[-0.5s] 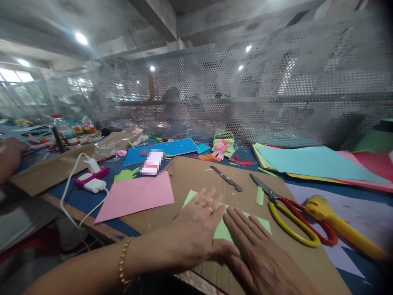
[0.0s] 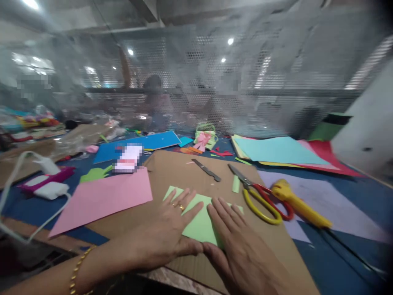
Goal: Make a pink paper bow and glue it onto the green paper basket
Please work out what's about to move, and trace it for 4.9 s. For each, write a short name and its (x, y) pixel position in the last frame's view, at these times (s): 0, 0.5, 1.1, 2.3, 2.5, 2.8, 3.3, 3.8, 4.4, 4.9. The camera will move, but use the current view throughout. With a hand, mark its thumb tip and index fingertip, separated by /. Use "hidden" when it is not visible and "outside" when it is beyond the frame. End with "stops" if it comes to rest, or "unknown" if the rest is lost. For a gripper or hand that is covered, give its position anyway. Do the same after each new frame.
left hand: (207, 253)/(205, 205) (206, 250)/(204, 205) (209, 257)/(202, 205) (194, 247)/(185, 199) (238, 253)/(226, 204) (198, 235)/(192, 194) (214, 265)/(203, 205) (199, 259)/(181, 221) (205, 247)/(210, 209) (204, 245)/(209, 210)
right hand: (205, 245)/(210, 208) (205, 241)/(222, 209) (217, 253)/(230, 214) (218, 265)/(222, 218) (218, 266)/(224, 218) (218, 264)/(224, 217) (218, 263)/(226, 220) (221, 262)/(222, 218) (195, 253)/(208, 204) (211, 264)/(221, 219)

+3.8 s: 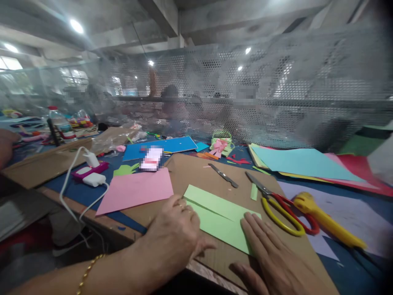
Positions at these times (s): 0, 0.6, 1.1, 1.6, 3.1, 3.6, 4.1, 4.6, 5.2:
light green paper sheet: (219, 218) (220, 221) (221, 221) (225, 225) (219, 222) (220, 228) (226, 211) (226, 211) (223, 213)
left hand: (218, 255)/(199, 220) (223, 247)/(227, 212) (222, 245)/(226, 213) (222, 244)/(225, 213) (185, 212)/(199, 200) (181, 219)/(196, 222) (184, 216)/(194, 225) (198, 195)/(192, 206) (194, 195)/(194, 173)
right hand: (238, 264)/(241, 221) (215, 249)/(226, 208) (230, 261)/(240, 222) (261, 286)/(270, 243) (253, 273)/(249, 252) (257, 285)/(240, 243) (257, 244)/(258, 265) (259, 220)/(266, 237) (256, 220)/(260, 202)

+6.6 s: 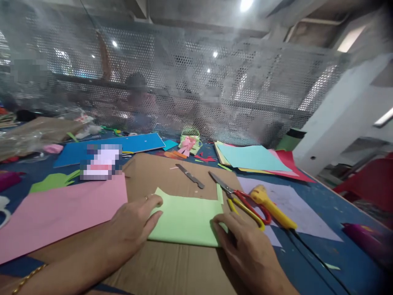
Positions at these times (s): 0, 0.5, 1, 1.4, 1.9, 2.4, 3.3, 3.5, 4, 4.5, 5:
left hand: (156, 210)/(159, 208) (153, 208)/(159, 205) (153, 209)/(158, 205) (152, 211)/(155, 206) (145, 214)/(155, 205) (155, 209)/(156, 207) (169, 223)/(184, 211) (170, 225)/(183, 210) (169, 224)/(182, 209) (172, 227)/(184, 210) (173, 228)/(179, 220)
right hand: (217, 223)/(215, 230) (221, 221)/(215, 224) (221, 220)/(215, 222) (218, 222)/(214, 222) (217, 222)/(213, 217) (218, 222)/(216, 217) (198, 256)/(189, 238) (174, 288)/(168, 257) (210, 277)/(200, 249) (220, 256)/(206, 235) (194, 276)/(181, 236)

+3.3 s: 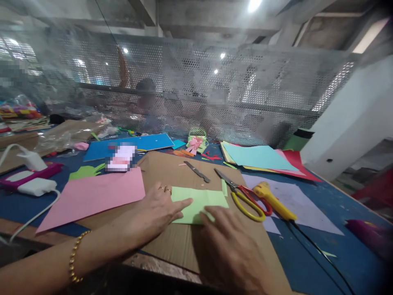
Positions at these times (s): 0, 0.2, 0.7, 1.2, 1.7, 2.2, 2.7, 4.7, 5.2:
left hand: (180, 209)/(192, 200) (180, 211)/(191, 200) (179, 210)/(191, 198) (183, 212)/(193, 199) (183, 213)/(188, 207) (192, 253)/(196, 228) (188, 285)/(183, 225) (172, 237)/(178, 220) (176, 259)/(178, 224)
right hand: (205, 234)/(197, 220) (185, 258)/(180, 234) (215, 250)/(207, 229) (223, 233)/(212, 217) (202, 250)/(191, 217) (206, 254)/(202, 209) (206, 250)/(200, 208) (206, 243)/(194, 216) (180, 288)/(181, 231)

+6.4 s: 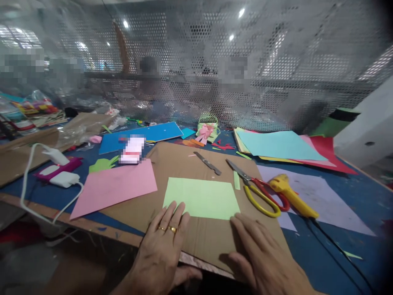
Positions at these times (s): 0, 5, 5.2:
left hand: (201, 274)/(189, 214) (190, 240)/(192, 212) (188, 262)/(185, 214)
right hand: (226, 252)/(230, 219) (207, 247)/(208, 212) (211, 249)/(219, 217)

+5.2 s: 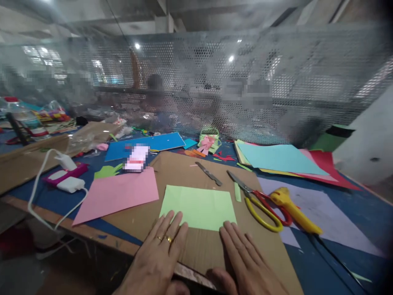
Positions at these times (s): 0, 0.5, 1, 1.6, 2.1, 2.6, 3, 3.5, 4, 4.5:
left hand: (186, 278)/(184, 225) (188, 289)/(187, 227) (189, 210)/(196, 183) (175, 219)/(183, 215) (188, 221)/(198, 221) (181, 210)/(180, 218) (183, 208)/(177, 216) (180, 209)/(176, 216) stops
right hand: (210, 263)/(219, 228) (228, 204)/(220, 194) (217, 211)/(213, 196) (236, 234)/(229, 234) (225, 234)/(222, 240) (228, 228)/(233, 243) (229, 223)/(233, 235) (230, 226)/(232, 233) (231, 225)/(236, 235) (235, 224)/(240, 236)

